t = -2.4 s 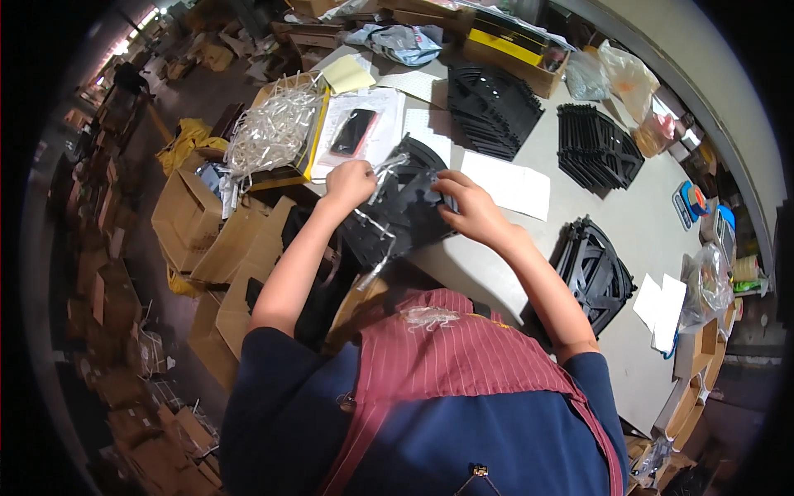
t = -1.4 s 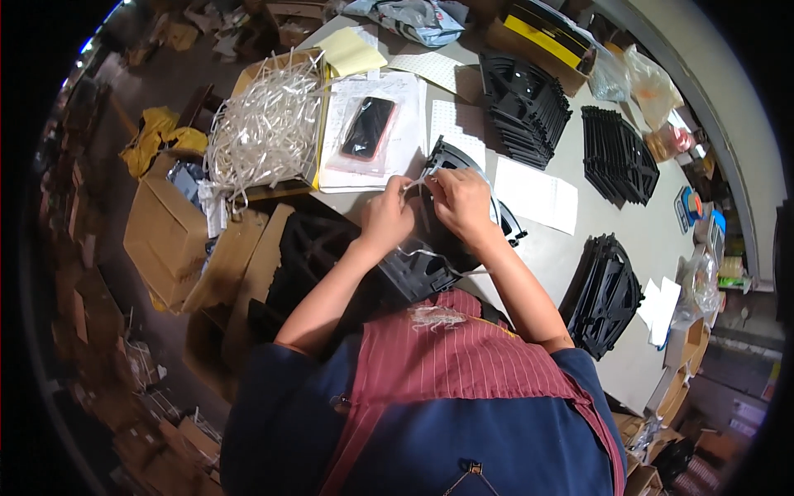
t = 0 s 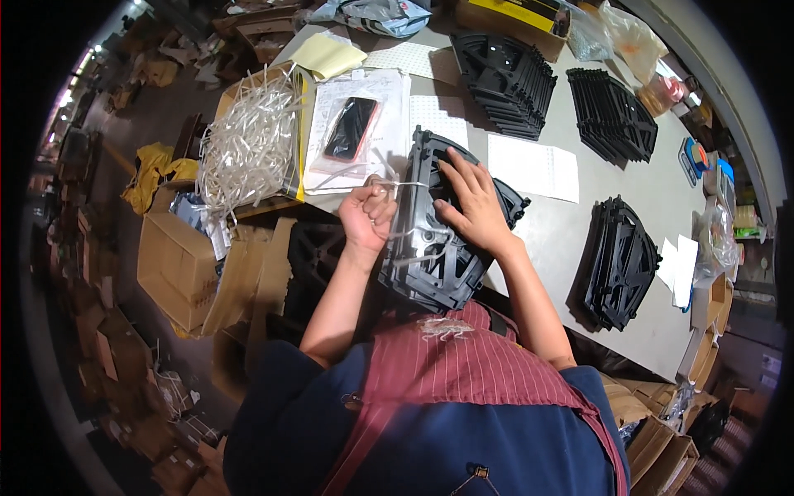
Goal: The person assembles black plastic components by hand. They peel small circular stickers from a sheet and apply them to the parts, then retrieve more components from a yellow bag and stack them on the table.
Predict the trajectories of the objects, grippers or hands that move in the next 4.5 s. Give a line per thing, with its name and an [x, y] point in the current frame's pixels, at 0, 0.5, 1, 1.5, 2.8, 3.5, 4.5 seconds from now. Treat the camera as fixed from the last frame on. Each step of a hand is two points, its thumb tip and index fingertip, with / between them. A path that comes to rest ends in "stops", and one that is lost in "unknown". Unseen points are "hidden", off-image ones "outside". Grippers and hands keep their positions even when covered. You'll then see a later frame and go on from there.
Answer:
white plastic tie strap: [397, 198] [402, 217] [404, 203] [410, 197] [409, 220] [338, 192] hidden
left hand: [370, 188]/[370, 194] [386, 193]/[387, 201] [392, 190]/[393, 200] [394, 192]/[396, 201] [395, 194]/[394, 192] [291, 162]/[319, 158] [209, 158]/[189, 130]
right hand: [442, 203]/[446, 165] [423, 209]/[420, 187] [424, 179]/[418, 181] [443, 175]/[454, 157] [420, 195]/[403, 177] [445, 210]/[438, 201] [610, 233]/[612, 220]

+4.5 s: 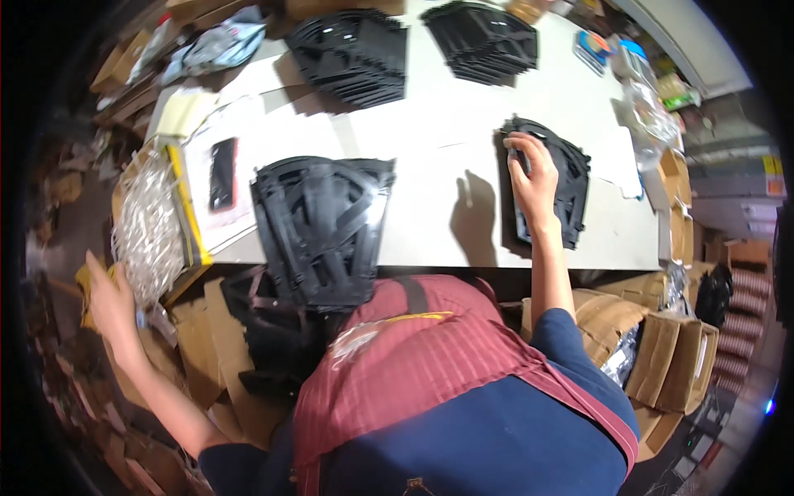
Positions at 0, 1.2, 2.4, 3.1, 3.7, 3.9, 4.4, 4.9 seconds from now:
stack of black fan-shaped plastic frames: [552, 184] [526, 173] [450, 152] [393, 115] [410, 125] [416, 150] [367, 142] [349, 145]
black fan-shaped plastic frame: hidden [560, 173] [579, 180] stops
black fan-shaped plastic frame: hidden hidden [580, 125] [485, 182] [471, 183] [500, 184] [500, 184] hidden
black fan-shaped plastic frame: hidden hidden hidden hidden hidden hidden [569, 156] [492, 187]
left hand: [119, 265]/[93, 249] [521, 169]/[506, 155] [411, 151]/[410, 150] [290, 133]/[309, 120] [306, 139]/[321, 123] [324, 149]/[340, 134] [280, 159]/[295, 141] [250, 172]/[266, 145]
right hand: [517, 158]/[514, 143] [595, 180]/[585, 184] [538, 166]/[545, 147] [511, 194]/[513, 189] [485, 190]/[491, 191] [490, 162]/[486, 167] [549, 153]/[539, 156] [470, 182]/[479, 186]

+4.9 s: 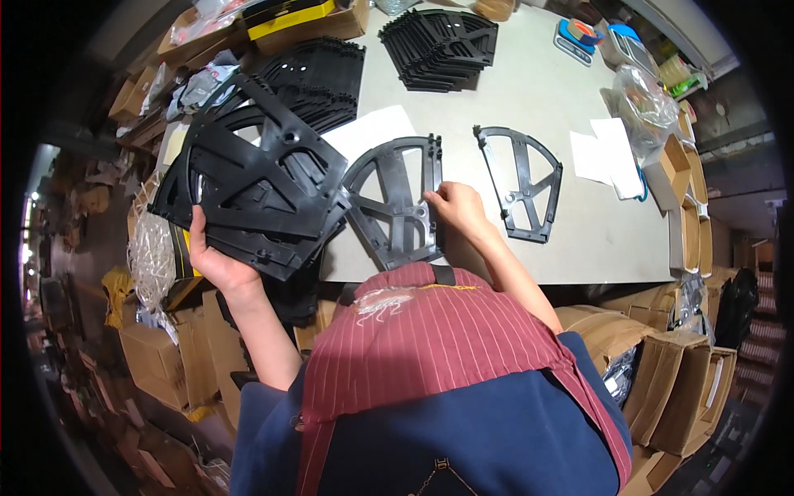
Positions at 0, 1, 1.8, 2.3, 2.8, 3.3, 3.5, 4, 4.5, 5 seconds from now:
stack of black fan-shaped plastic frames: [254, 184] [267, 224] [223, 239] [318, 197] [279, 241] [331, 226] [357, 213] [349, 229] [372, 222] [303, 252]
white sticker sheet: [376, 130] [351, 146] [573, 118] stops
black fan-shaped plastic frame: [397, 201] [414, 207] stops
black fan-shaped plastic frame: hidden hidden hidden hidden [325, 202] [550, 165] [531, 191] [531, 191] hidden hidden
black fan-shaped plastic frame: hidden hidden hidden hidden hidden hidden hidden [548, 147] [530, 187] [530, 187]
left hand: [196, 210]/[211, 187] [221, 245]/[231, 228] [174, 273]/[185, 255] [257, 201]/[268, 187] [243, 236]/[258, 236] [270, 216]/[290, 207] [303, 200]/[322, 191] [290, 205]/[309, 209] [332, 207]/[347, 193] [258, 229]/[262, 214]
right hand: [426, 195]/[440, 199] [381, 130]/[385, 112] [497, 190]/[524, 156] [440, 209]/[442, 184] [410, 156]/[392, 167] [515, 175]/[522, 152] [483, 173]/[490, 160] [593, 154]/[586, 155] [438, 202]/[438, 180] [370, 216]/[366, 196]

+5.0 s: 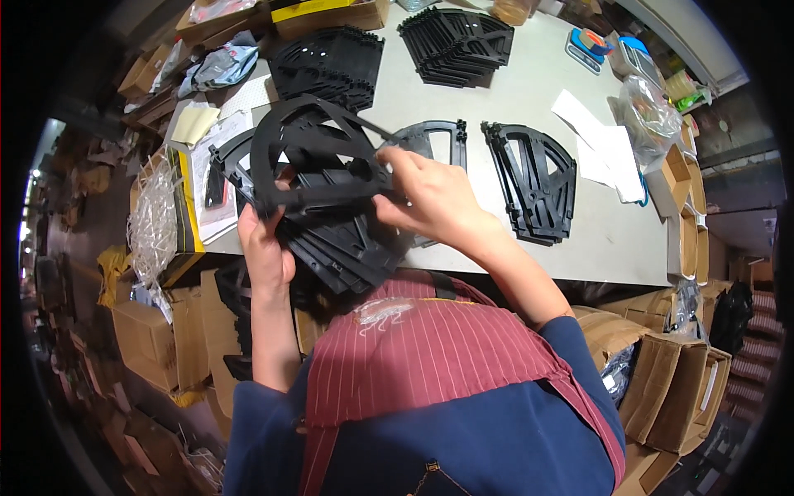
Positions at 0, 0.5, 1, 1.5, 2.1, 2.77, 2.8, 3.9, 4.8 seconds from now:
stack of black fan-shaped plastic frames: [270, 211] [270, 211] [270, 211] [270, 211] [270, 211] [270, 211] [270, 211] [270, 211] [293, 228]
stack of black fan-shaped plastic frames: [316, 223] [246, 209] [322, 202] [267, 187] [313, 204] [372, 183] [374, 183] [407, 172] hidden
black fan-shaped plastic frame: [320, 159] [407, 176] [421, 162] hidden hidden hidden hidden hidden hidden
black fan-shaped plastic frame: hidden hidden hidden [415, 164] [437, 172] hidden hidden hidden hidden
black fan-shaped plastic frame: hidden hidden hidden hidden [359, 175] [456, 151] [456, 151] [456, 151] hidden
black fan-shaped plastic frame: hidden hidden hidden hidden hidden [408, 150] [411, 150] [542, 181] [542, 181]
left hand: [273, 196]/[278, 183] [164, 230]/[182, 221] [249, 191]/[266, 172] [201, 192]/[219, 180] [282, 171]/[291, 160] [341, 150]/[366, 155] [342, 151]/[369, 162] [356, 138]/[380, 138] [261, 236]/[242, 244]
right hand: [388, 191]/[386, 171] [451, 163]/[453, 175] [425, 164]/[420, 176] [462, 160]/[462, 168] [418, 155]/[419, 157] [388, 226]/[394, 176] [389, 224]/[397, 175] [488, 176]/[500, 157] [445, 162]/[454, 149]

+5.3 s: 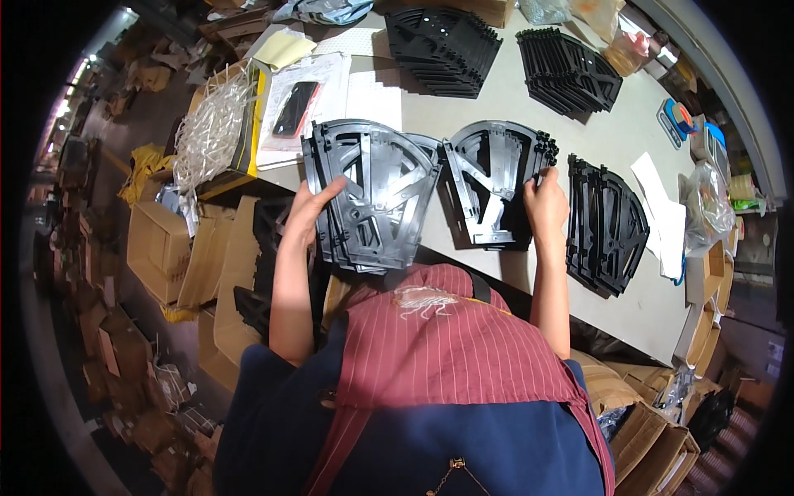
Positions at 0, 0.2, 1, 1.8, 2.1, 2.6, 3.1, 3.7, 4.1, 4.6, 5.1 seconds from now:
stack of black fan-shaped plastic frames: [370, 196] [378, 198] [364, 184] [426, 173] [394, 152] [439, 151] [454, 142] [304, 155] [358, 155] [359, 169] [306, 152]
black fan-shaped plastic frame: hidden hidden hidden [599, 141] [641, 231] [610, 226] stops
black fan-shaped plastic frame: hidden hidden hidden hidden hidden hidden [434, 116] [484, 172] [480, 144] [480, 144] hidden
black fan-shaped plastic frame: hidden hidden hidden hidden hidden hidden hidden hidden hidden [386, 163] [483, 170]
left hand: [341, 182]/[336, 174] [343, 186]/[343, 178] [304, 194]/[340, 181] [360, 157]/[386, 145] [334, 150]/[361, 134] [360, 145]/[383, 132] [377, 162]/[399, 157] [244, 178]/[266, 159] [287, 159]/[312, 145] [295, 169]/[320, 157] [246, 172]/[269, 155]
right hand: [533, 181]/[543, 174] [497, 185]/[500, 168] [379, 222]/[391, 175] [597, 184]/[635, 136] [642, 255]/[658, 217] [594, 215]/[599, 190] [399, 180]/[407, 165] [529, 176]/[534, 182] [443, 153]/[455, 146] [448, 142]/[457, 150] [517, 162]/[533, 174]

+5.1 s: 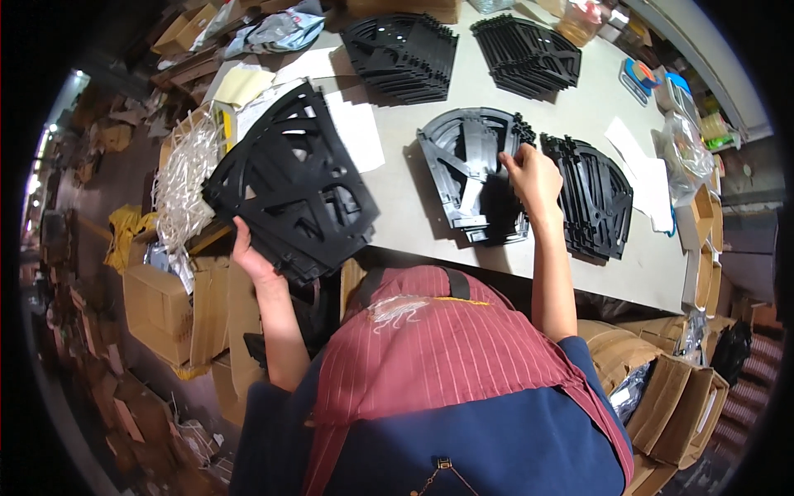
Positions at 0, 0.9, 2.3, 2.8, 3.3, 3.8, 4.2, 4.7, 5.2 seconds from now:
stack of black fan-shaped plastic frames: [292, 186] [343, 192] [298, 190] [389, 178] [367, 160] [341, 179] [339, 186] [261, 187] [278, 193]
black fan-shaped plastic frame: [469, 170] [486, 167] [486, 167] [486, 167] [486, 167] [486, 167] [486, 167] hidden hidden
black fan-shaped plastic frame: hidden hidden [630, 185] [610, 199] stops
black fan-shaped plastic frame: hidden hidden hidden hidden [387, 148] [383, 133] [382, 179] [446, 162] [465, 166]
left hand: [235, 218]/[254, 196] [288, 201]/[304, 188] [239, 213]/[255, 192] [327, 174]/[345, 162] [337, 178]/[350, 163] [299, 181]/[309, 167] [295, 191]/[310, 173] [217, 210]/[232, 192] [223, 216]/[241, 198]
right hand: [501, 156]/[518, 164] [440, 168]/[447, 167] [609, 191]/[615, 182] [501, 174]/[504, 170] [366, 224]/[382, 190] [478, 119]/[469, 116] [446, 169]/[455, 143] [492, 154]/[496, 140] [514, 171]/[519, 157]

